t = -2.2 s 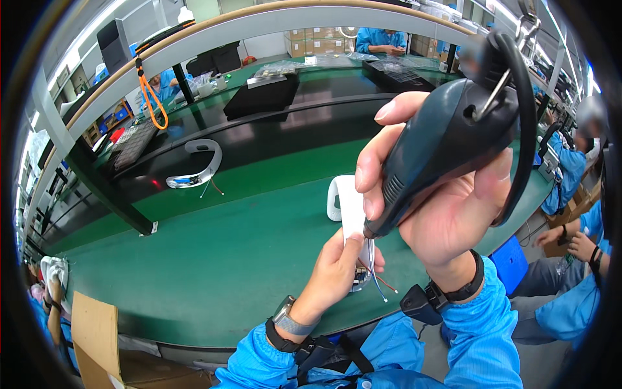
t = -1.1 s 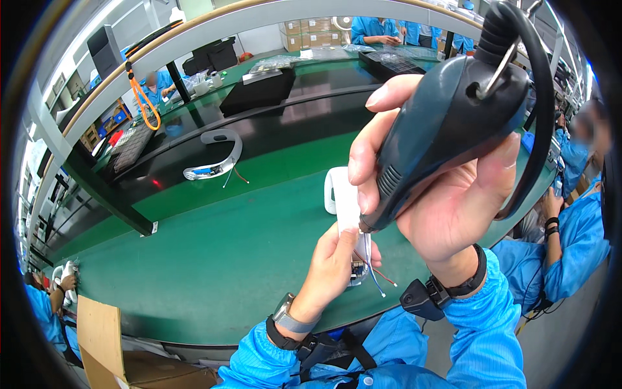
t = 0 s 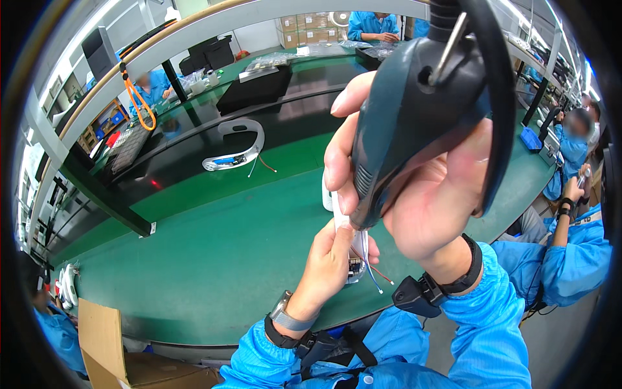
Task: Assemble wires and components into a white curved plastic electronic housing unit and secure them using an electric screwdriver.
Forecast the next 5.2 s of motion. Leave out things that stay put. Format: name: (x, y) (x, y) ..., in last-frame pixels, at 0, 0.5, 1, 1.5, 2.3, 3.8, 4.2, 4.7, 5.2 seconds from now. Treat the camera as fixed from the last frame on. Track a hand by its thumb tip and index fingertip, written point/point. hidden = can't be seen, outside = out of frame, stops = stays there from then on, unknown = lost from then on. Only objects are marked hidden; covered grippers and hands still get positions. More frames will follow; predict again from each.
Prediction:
white curved plastic housing with wires: (341, 212) (360, 243) (340, 198) (341, 197) (342, 199) (351, 200) (362, 198) (370, 198) (359, 206)
dark electric screwdriver: (413, 122) (399, 130) (510, 165) (489, 175) (489, 178) (488, 174) (476, 180) (456, 180) (461, 170)
left hand: (344, 219)/(364, 230) (346, 220)/(366, 232) (348, 230)/(358, 220) (348, 232)/(356, 221) (348, 230)/(356, 221) (389, 248)/(374, 223) (388, 259)/(379, 231) (385, 259)/(375, 225) (380, 263)/(371, 234)
right hand: (503, 128)/(335, 118) (476, 130)/(330, 119) (546, 168)/(495, 133) (520, 182)/(477, 151) (520, 185)/(476, 155) (552, 167)/(489, 128) (541, 168)/(467, 137) (522, 157)/(436, 140) (529, 162)/(415, 149)

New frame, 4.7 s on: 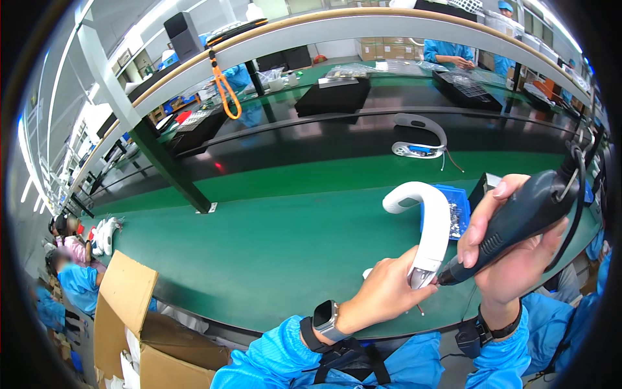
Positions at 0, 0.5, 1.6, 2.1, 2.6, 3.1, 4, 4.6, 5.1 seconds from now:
white curved plastic housing with wires: (433, 226) (419, 231) (409, 233) (418, 231) (419, 231) (425, 225) (419, 195) (339, 176) (410, 167)
dark electric screwdriver: (513, 224) (522, 215) (511, 230) (489, 224) (490, 229) (468, 229) (534, 169) (495, 139) (495, 139)
left hand: (433, 286)/(433, 252) (428, 289)/(427, 260) (423, 274)/(425, 255) (425, 270)/(428, 255) (426, 272)/(429, 256) (429, 267)/(431, 256) (411, 229)/(405, 228) (324, 179)/(328, 168) (388, 240)/(394, 240)
right hand: (570, 212)/(504, 184) (574, 218)/(485, 190) unknown

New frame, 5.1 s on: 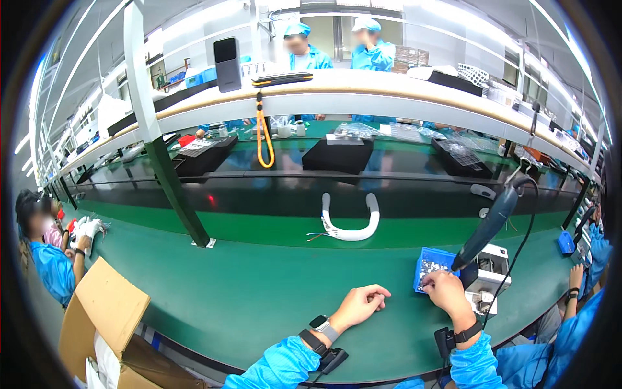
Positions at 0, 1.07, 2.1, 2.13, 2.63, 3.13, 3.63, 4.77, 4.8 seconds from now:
left hand: (383, 297)/(388, 297) (379, 289)/(384, 291) (371, 284)/(375, 279) stops
right hand: (427, 287)/(427, 284) (438, 291)/(436, 283) (382, 281)/(379, 274) (382, 282)/(379, 276) (378, 288)/(376, 278) stops

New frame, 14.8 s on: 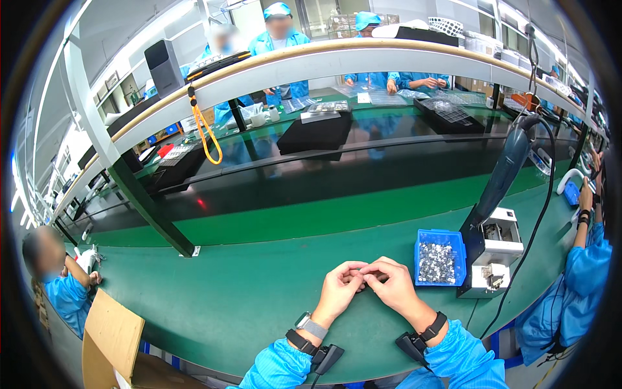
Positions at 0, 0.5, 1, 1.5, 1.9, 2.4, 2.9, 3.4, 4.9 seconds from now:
small white and metal component: (363, 274) (362, 273) (363, 274) (362, 274) (363, 275) (362, 274) (374, 289) (376, 286) (359, 267)
right hand: (367, 276)/(364, 270) (367, 275)/(364, 270) (367, 275)/(365, 270) (367, 275)/(364, 271) (367, 275)/(365, 270) (367, 274)/(364, 270) (395, 254)/(393, 248) (427, 244)/(427, 236) (363, 268)/(360, 264)

